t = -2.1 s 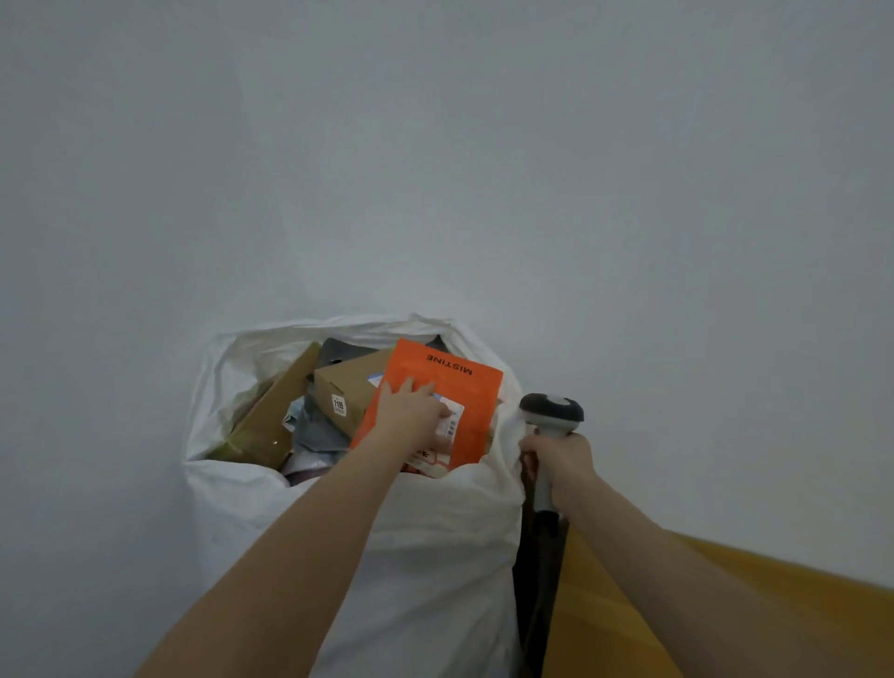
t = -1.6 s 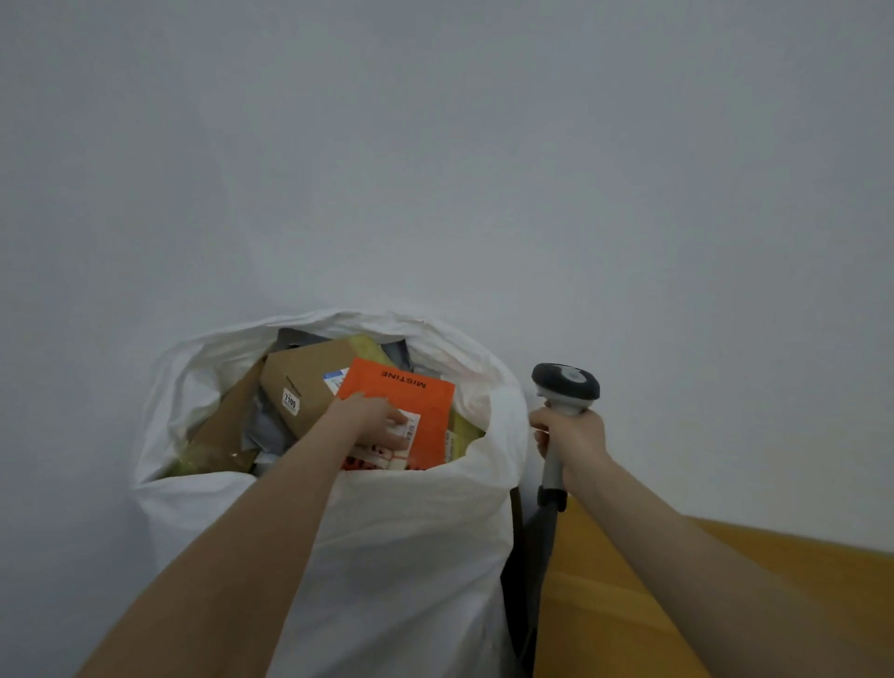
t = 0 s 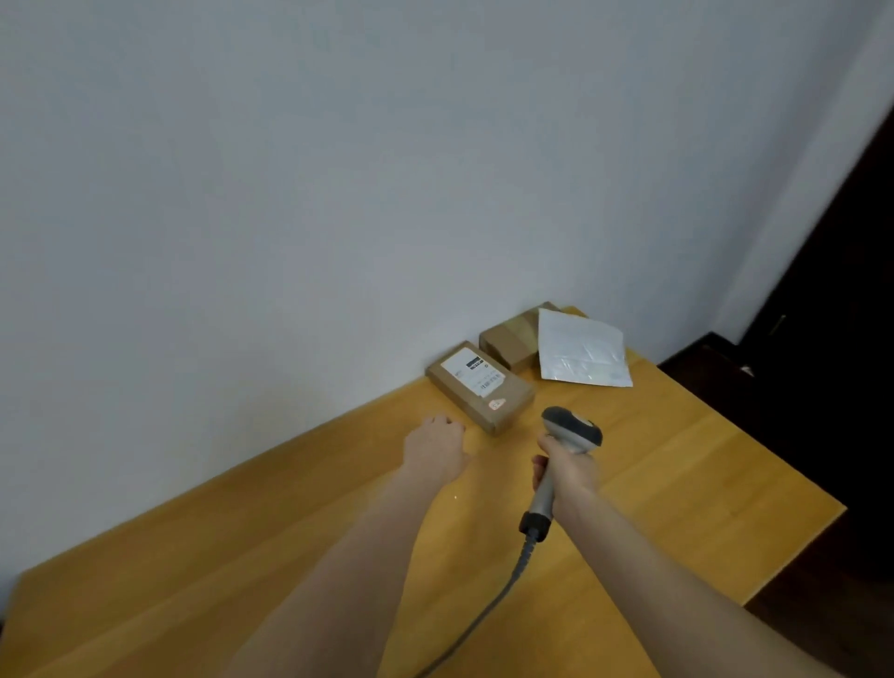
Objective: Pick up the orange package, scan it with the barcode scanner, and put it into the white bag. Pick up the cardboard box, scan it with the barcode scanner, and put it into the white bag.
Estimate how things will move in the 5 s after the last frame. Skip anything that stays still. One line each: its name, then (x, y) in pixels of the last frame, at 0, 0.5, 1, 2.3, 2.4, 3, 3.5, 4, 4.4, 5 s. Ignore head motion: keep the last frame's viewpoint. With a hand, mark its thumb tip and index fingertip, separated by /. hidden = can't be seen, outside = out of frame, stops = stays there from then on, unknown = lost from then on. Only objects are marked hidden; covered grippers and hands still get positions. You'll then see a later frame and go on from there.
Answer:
cardboard box with white label: (479, 384) (482, 374) (463, 397) (70, 582) (2, 607) outside outside outside hidden outside
barcode scanner: (560, 461) (555, 409) (509, 406) outside outside outside outside outside outside outside
left hand: (467, 450)/(459, 425) (506, 421)/(504, 386) (454, 408)/(448, 414) outside/(2, 655) outside outside outside outside unknown
right hand: (536, 438)/(538, 455) (534, 403)/(540, 411) (487, 406)/(497, 402) outside outside outside outside outside outside outside

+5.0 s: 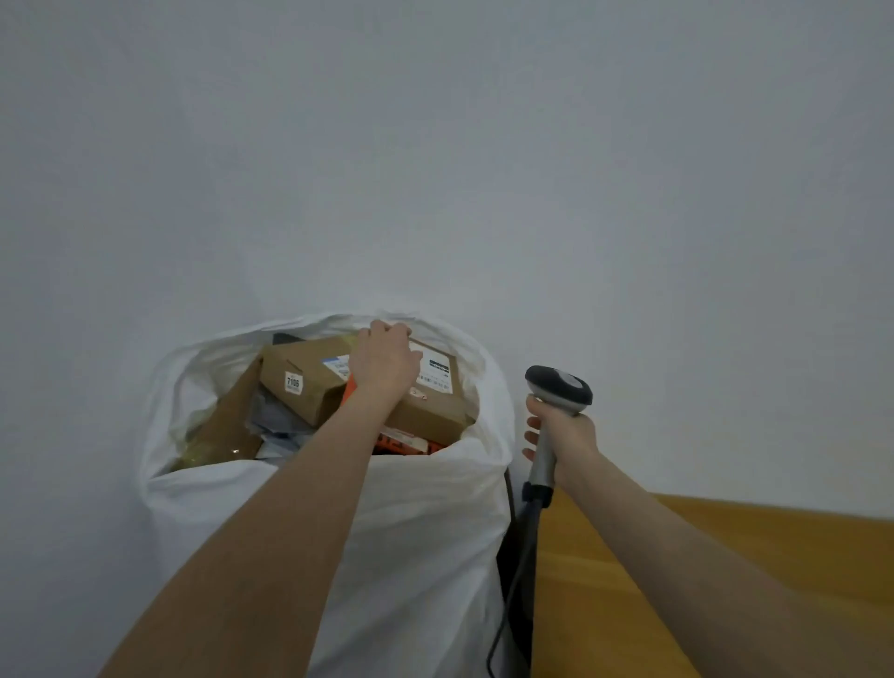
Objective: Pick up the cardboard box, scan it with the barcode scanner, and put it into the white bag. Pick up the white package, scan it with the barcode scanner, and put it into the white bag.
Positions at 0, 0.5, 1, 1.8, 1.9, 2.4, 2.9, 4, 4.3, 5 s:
white padded package: outside outside outside outside outside outside outside outside outside (808, 525)
barcode scanner: (553, 421) outside outside outside outside outside outside outside outside outside
left hand: (415, 346)/(402, 329) (758, 434)/(757, 410) outside outside outside outside outside outside outside outside
right hand: (523, 402)/(530, 414) (874, 509)/(877, 526) outside outside outside outside outside outside outside outside

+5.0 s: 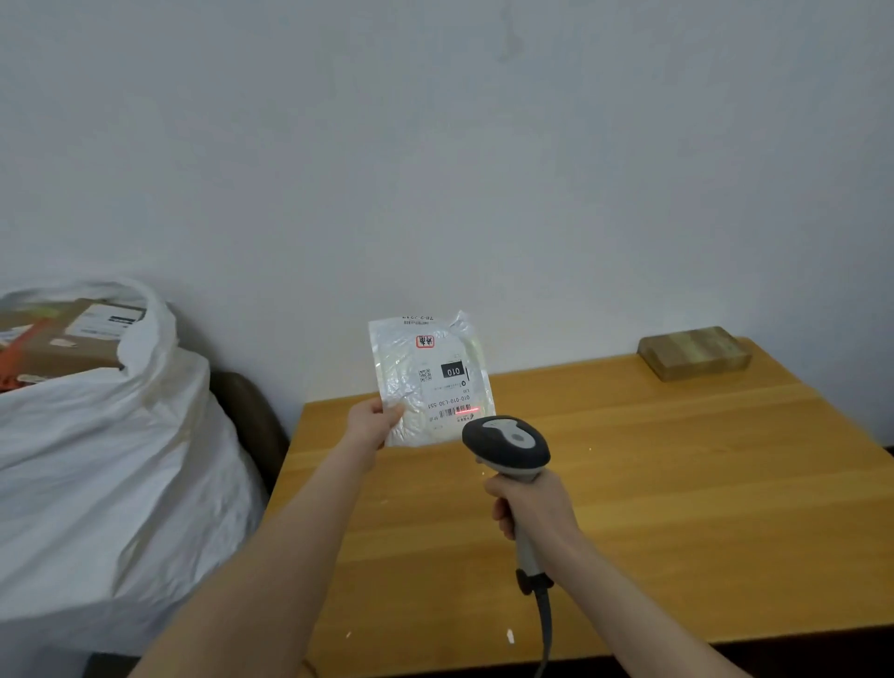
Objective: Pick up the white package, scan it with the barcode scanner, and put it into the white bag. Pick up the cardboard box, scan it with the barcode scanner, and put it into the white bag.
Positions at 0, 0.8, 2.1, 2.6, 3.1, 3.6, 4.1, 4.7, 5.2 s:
white padded package: (430, 379) (368, 376) (13, 323) (15, 331) stops
barcode scanner: (514, 479) (417, 476) (69, 317) (123, 309) (382, 355) (638, 392) (730, 392) (739, 402) (733, 390)
left hand: (401, 409)/(400, 408) (321, 410)/(324, 407) outside (1, 286)/outside (318, 327)/(329, 306) (545, 363)/(552, 342) (646, 372)/(642, 354) (682, 363)/(675, 359) (675, 381)/(654, 348)
right hand: (489, 492)/(491, 500) (393, 488)/(393, 494) (41, 319)/(47, 322) (100, 309)/(104, 310) (367, 346)/(366, 349) (619, 376)/(613, 381) (712, 378)/(706, 385) (720, 394)/(715, 395) (715, 374)/(717, 382)

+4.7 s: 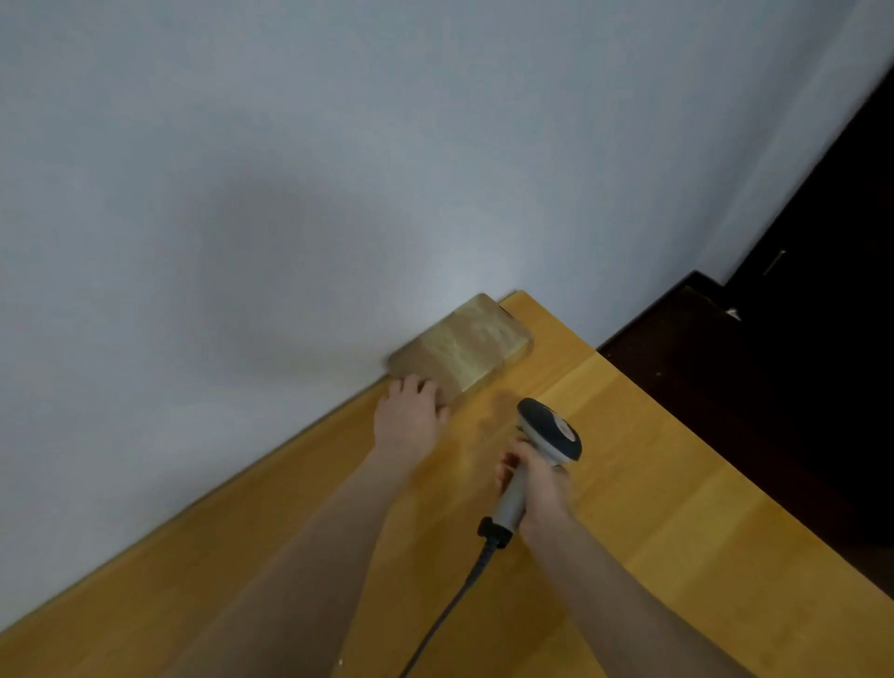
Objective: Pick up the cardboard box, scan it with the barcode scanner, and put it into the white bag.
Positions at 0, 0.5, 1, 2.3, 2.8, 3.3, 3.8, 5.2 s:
taped cardboard box: (461, 348) (459, 383) (404, 450) hidden hidden outside outside hidden
barcode scanner: (535, 460) (522, 437) (489, 490) outside hidden hidden hidden hidden
left hand: (445, 401)/(436, 386) (444, 425)/(405, 366) (356, 482)/(345, 454) unknown
right hand: (506, 450)/(501, 459) (491, 419)/(498, 422) (454, 465)/(456, 467) unknown

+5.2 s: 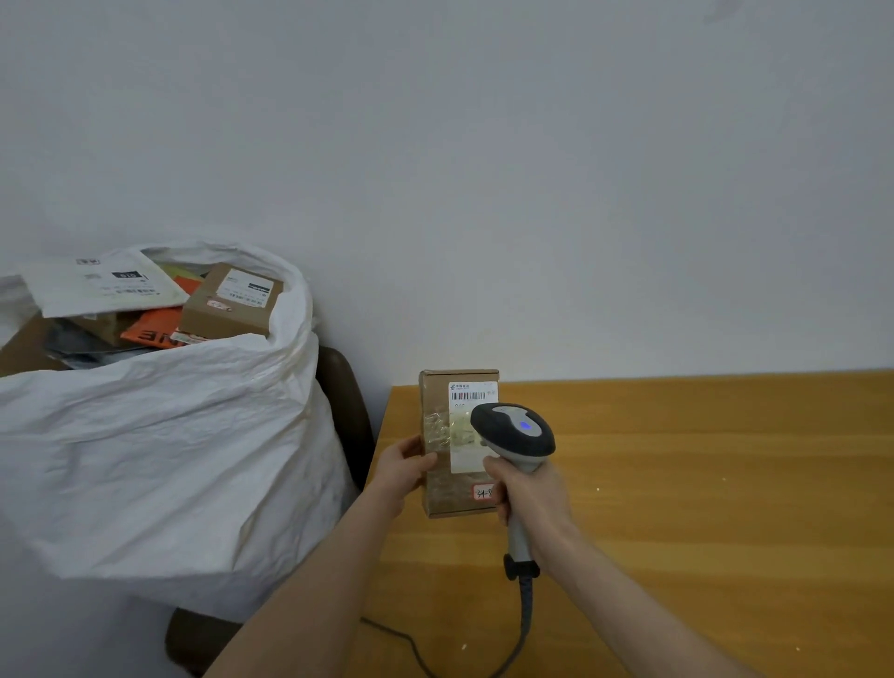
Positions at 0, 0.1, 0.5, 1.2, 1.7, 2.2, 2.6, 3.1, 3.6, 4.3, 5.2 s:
taped cardboard box: (461, 442) (455, 438) (296, 339) (67, 313) outside outside outside (55, 352) (82, 357) (82, 357) hidden
barcode scanner: (515, 470) (510, 453) (379, 346) (225, 319) (263, 331) (222, 274) (232, 279) (219, 287) (192, 275) (180, 257) (262, 217)
large white bag: (175, 433) (175, 433) (175, 433) (175, 433) (181, 442) (152, 422) (160, 421) (164, 429) (163, 438) (135, 415) (153, 371)
left hand: (436, 458)/(425, 438) (427, 455)/(417, 437) (272, 359)/(264, 345) (53, 319)/(74, 289) (145, 399)/(138, 346) (39, 322)/(35, 320) outside (33, 292)/(23, 262) outside outside (132, 229)/(122, 211)
right hand: (483, 467)/(488, 480) (477, 449)/(482, 458) (344, 345)/(349, 356) (183, 308)/(216, 316) (237, 341)/(255, 335) (184, 266)/(202, 272) (189, 270)/(220, 282) (200, 299)/(208, 292) (163, 285)/(185, 278) (162, 274)/(173, 262) (239, 229)/(258, 223)

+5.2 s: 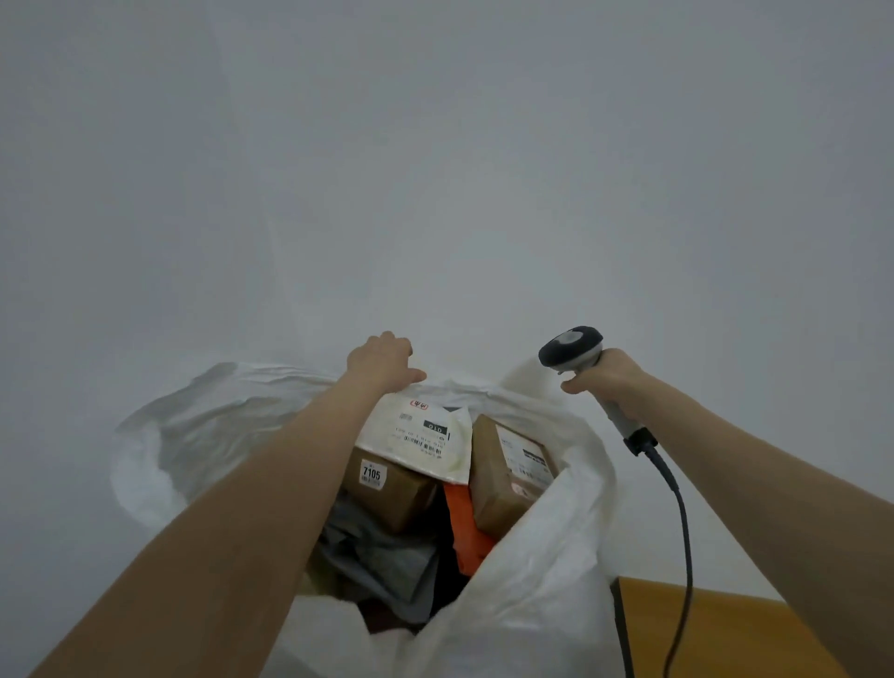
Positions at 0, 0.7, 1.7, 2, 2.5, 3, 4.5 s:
barcode scanner: (591, 375) (555, 325) (563, 487) (576, 415) (608, 444) (734, 552) outside
large white bag: (419, 559) (445, 480) (413, 616) (401, 606) (403, 595) (396, 620) (396, 620)
left hand: (423, 371)/(406, 347) (393, 310)/(387, 310) (465, 502)/(434, 481) (370, 671)/(368, 555) (317, 552)/(301, 563) (621, 488)/(614, 449) outside
right hand: (565, 388)/(574, 378) (549, 341)/(550, 333) (527, 497)/(537, 494) (548, 438)/(553, 429) (577, 468)/(584, 460) (688, 516)/(704, 537) outside

